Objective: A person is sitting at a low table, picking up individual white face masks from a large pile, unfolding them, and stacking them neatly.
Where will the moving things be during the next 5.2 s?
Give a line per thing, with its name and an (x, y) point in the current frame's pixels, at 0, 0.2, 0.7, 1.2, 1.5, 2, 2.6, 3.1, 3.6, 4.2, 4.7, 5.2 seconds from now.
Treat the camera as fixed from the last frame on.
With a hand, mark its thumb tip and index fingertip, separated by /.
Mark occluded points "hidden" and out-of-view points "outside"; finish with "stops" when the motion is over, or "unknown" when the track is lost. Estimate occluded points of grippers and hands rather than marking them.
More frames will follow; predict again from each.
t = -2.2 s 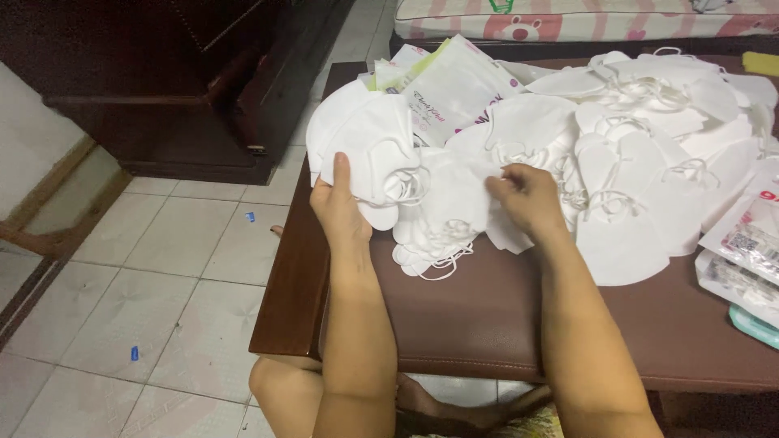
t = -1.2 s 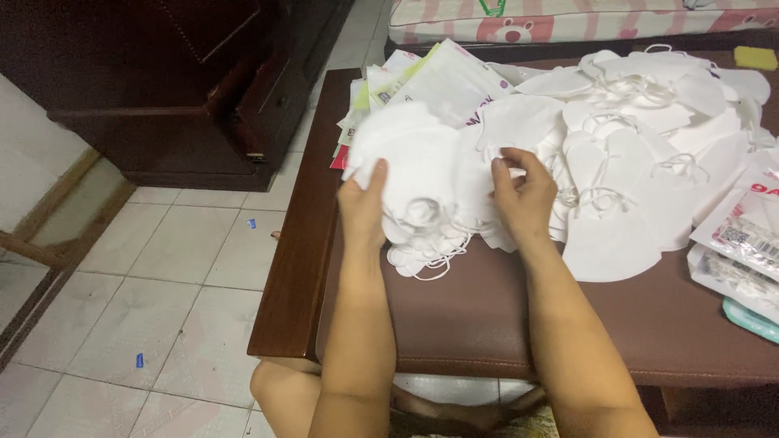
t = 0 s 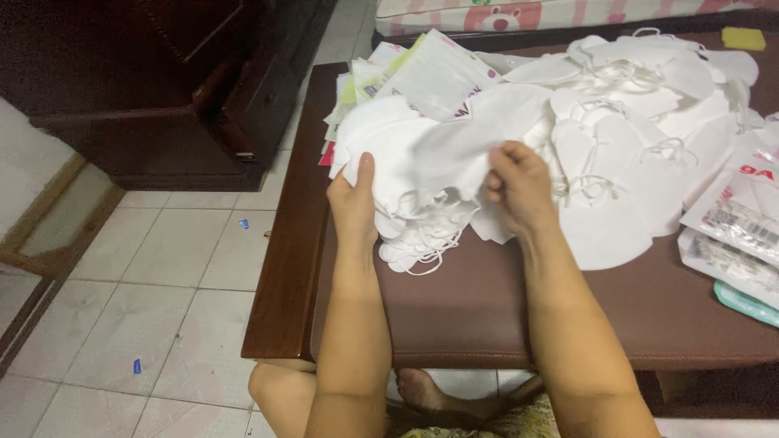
stack of white face masks: (383, 158) (420, 168) (381, 154) (391, 160) (385, 161) (403, 174) (420, 179) (354, 156) (359, 157) (373, 159) (361, 157) (400, 169)
white face mask: (469, 146) (429, 174) (380, 160) (386, 162) (380, 162) hidden hidden hidden hidden hidden hidden hidden
white face mask: hidden hidden hidden (436, 189) (446, 181) (432, 172) (426, 185) (356, 157) (370, 158) hidden hidden hidden
white face mask: hidden hidden hidden hidden hidden hidden hidden (436, 202) (494, 129) (377, 159) (372, 161) hidden
white face mask: hidden hidden hidden hidden hidden hidden hidden hidden hidden hidden (431, 190) (483, 162)
left hand: (368, 156)/(367, 155) (403, 156)/(393, 154) (363, 157)/(357, 145) (367, 160)/(352, 139) (360, 161)/(356, 150) (391, 156)/(381, 136) (401, 167)/(398, 162) (322, 156)/(331, 150) (335, 153)/(330, 152) (345, 155)/(335, 155) (349, 169)/(350, 151) (382, 164)/(384, 156)
right hand: (493, 151)/(500, 150) (472, 166)/(471, 163) (458, 193)/(472, 169) (453, 200)/(468, 174) (474, 173)/(468, 170) (470, 160)/(462, 147) (459, 168)/(459, 158) (467, 205)/(484, 175) (533, 137)/(529, 140) (465, 160)/(470, 155) (441, 179)/(444, 166) (505, 139)/(507, 141)

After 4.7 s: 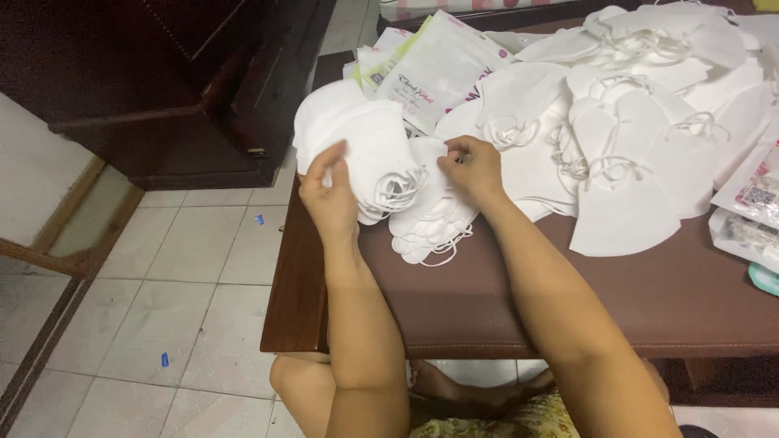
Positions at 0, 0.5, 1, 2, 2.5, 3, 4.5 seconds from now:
stack of white face masks: (355, 148) (397, 158) (430, 170) (412, 163) (392, 157) (418, 173) (396, 161)
white face mask: (432, 176) (482, 144) (439, 164) (410, 157) (387, 152) (416, 164) hidden
white face mask: hidden hidden hidden hidden (455, 198) (509, 104) hidden
left hand: (343, 162)/(343, 143) (377, 154)/(379, 145) (394, 147)/(405, 155) (386, 147)/(384, 156) (365, 145)/(365, 150) (403, 154)/(400, 163) (379, 158)/(377, 137)
right hand: (442, 164)/(445, 150) (504, 118)/(506, 120) (490, 126)/(493, 123) (505, 118)/(506, 117) (469, 186)/(472, 171) (541, 101)/(546, 105) (461, 189)/(475, 178)

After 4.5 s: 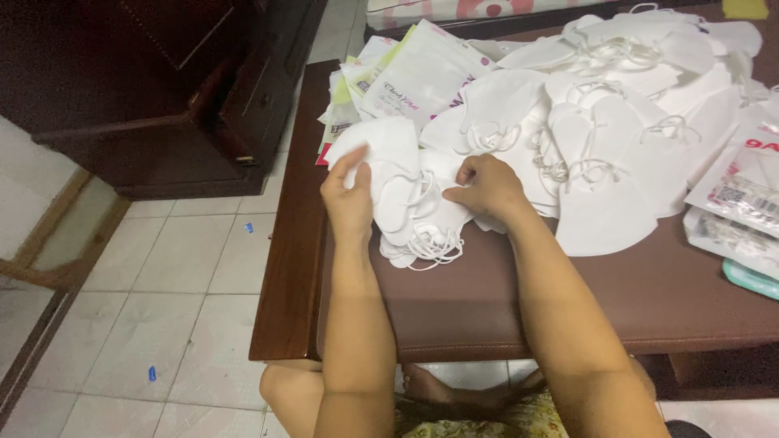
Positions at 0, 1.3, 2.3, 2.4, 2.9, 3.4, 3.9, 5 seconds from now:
stack of white face masks: (383, 170) (389, 173) (374, 168) (373, 170) (375, 167) (353, 163) (416, 191) (356, 159)
white face mask: hidden (434, 137) (374, 158) (373, 160) (375, 156) hidden hidden hidden
white face mask: hidden hidden (423, 194) (423, 194) (428, 190) (428, 185) (436, 171) (362, 155)
left hand: (367, 167)/(365, 147) (365, 159)/(376, 153) (350, 176)/(353, 155) (348, 174)/(350, 155) (350, 172)/(352, 152) (343, 166)/(337, 150) (381, 159)/(394, 159) (337, 164)/(335, 147)
right hand: (447, 198)/(460, 187) (479, 128)/(477, 114) (437, 184)/(434, 179) (426, 186)/(433, 172) (430, 204)/(439, 185) (455, 173)/(456, 169) (453, 158)/(471, 135) (497, 130)/(501, 126)

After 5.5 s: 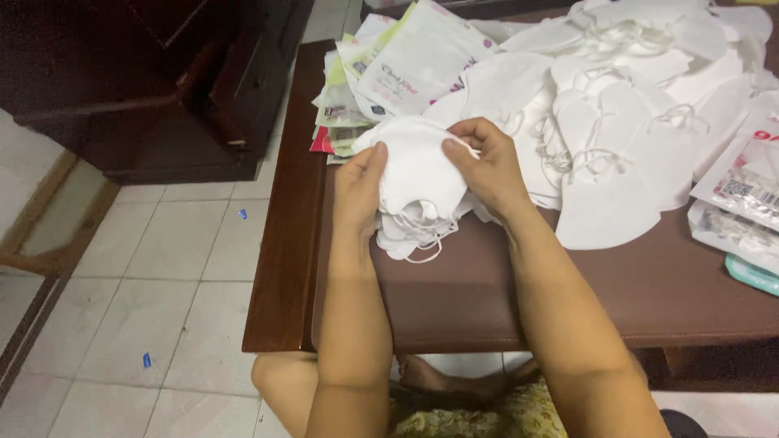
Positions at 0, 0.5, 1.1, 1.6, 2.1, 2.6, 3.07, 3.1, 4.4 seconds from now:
stack of white face masks: (408, 173) (405, 164) (397, 159) (404, 166) (346, 150) (354, 154) (361, 155) (361, 155) (349, 155)
white face mask: (421, 168) (414, 158) (415, 156) (408, 157) (344, 140) (354, 146) hidden hidden hidden
left hand: (378, 147)/(389, 150) (371, 145)/(381, 147) (364, 150)/(366, 144) (369, 142)/(377, 137) (314, 147)/(310, 139) (322, 149)/(285, 132) (332, 152)/(327, 136) (332, 152)/(328, 137) (309, 147)/(307, 142)
right hand: (446, 141)/(452, 133) (450, 147)/(462, 135) (455, 151)/(462, 131) (440, 150)/(448, 139) (444, 191)/(453, 165) (447, 168)/(453, 153) (443, 190)/(448, 166) (443, 190)/(448, 164) (449, 189)/(460, 163)

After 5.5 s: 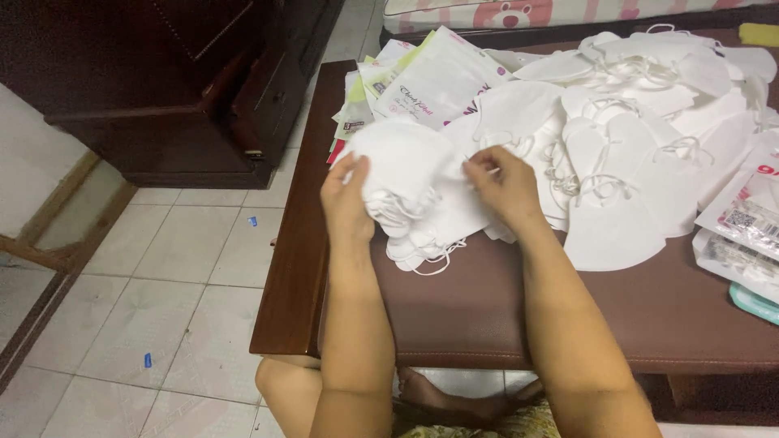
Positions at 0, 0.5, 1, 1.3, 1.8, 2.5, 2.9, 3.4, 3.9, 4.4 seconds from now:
stack of white face masks: (396, 170) (381, 163) (423, 191) (386, 167) (385, 169) (427, 185) (407, 179) (370, 162) (425, 187) (367, 158)
white face mask: (402, 161) (383, 154) hidden hidden hidden hidden hidden hidden hidden hidden
white face mask: (453, 213) (469, 164) (431, 185) (389, 159) (389, 159) hidden hidden hidden hidden hidden
white face mask: hidden hidden hidden hidden (445, 202) (433, 181) (409, 175) (375, 162) hidden hidden
white face mask: hidden hidden hidden hidden hidden hidden hidden (484, 145) (431, 179) (367, 155)
left hand: (360, 161)/(354, 155) (348, 157)/(345, 152) (408, 164)/(407, 164) (355, 156)/(339, 144) (358, 160)/(350, 149) (406, 165)/(404, 165) (376, 159)/(375, 156) (343, 158)/(345, 157) (408, 167)/(400, 172) (336, 154)/(336, 157)
right hand: (464, 167)/(472, 164) (500, 144)/(503, 138) (451, 167)/(458, 160) (472, 161)/(478, 155) (469, 184)/(477, 171) (471, 149)/(474, 148) (456, 197)/(471, 171) (545, 127)/(546, 126) (489, 148)/(492, 148) (450, 200)/(472, 165)

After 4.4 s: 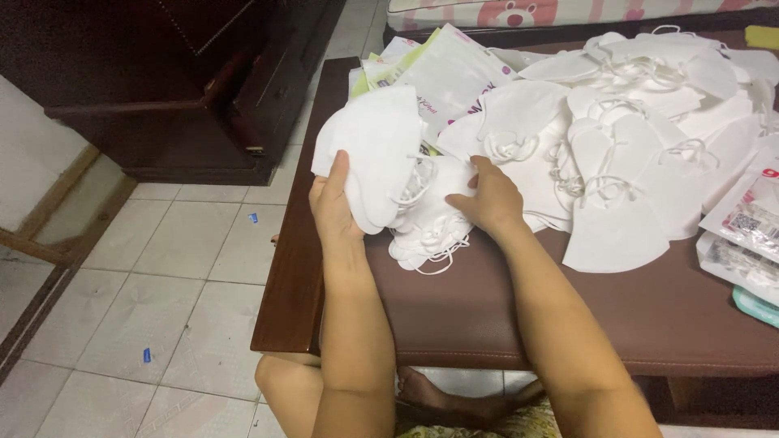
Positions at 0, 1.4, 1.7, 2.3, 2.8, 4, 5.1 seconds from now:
stack of white face masks: (371, 156) (385, 165) (425, 180) (371, 161) (367, 162) (399, 171) (417, 180)
white face mask: hidden (498, 145) (434, 171) (375, 155) (371, 158) hidden hidden
white face mask: hidden hidden hidden (436, 202) (482, 149) (403, 169) hidden
white face mask: hidden hidden hidden hidden hidden (451, 209) (424, 175)
left hand: (340, 151)/(340, 154) (358, 156)/(353, 157) (402, 154)/(398, 158) (340, 148)/(337, 155) (341, 153)/(334, 154) (374, 155)/(364, 152) (388, 155)/(386, 156)
right hand: (454, 199)/(476, 164) (538, 127)/(544, 125) (480, 149)/(490, 145) (463, 199)/(478, 175) (521, 144)/(523, 129) (462, 196)/(473, 176) (473, 158)/(476, 154)

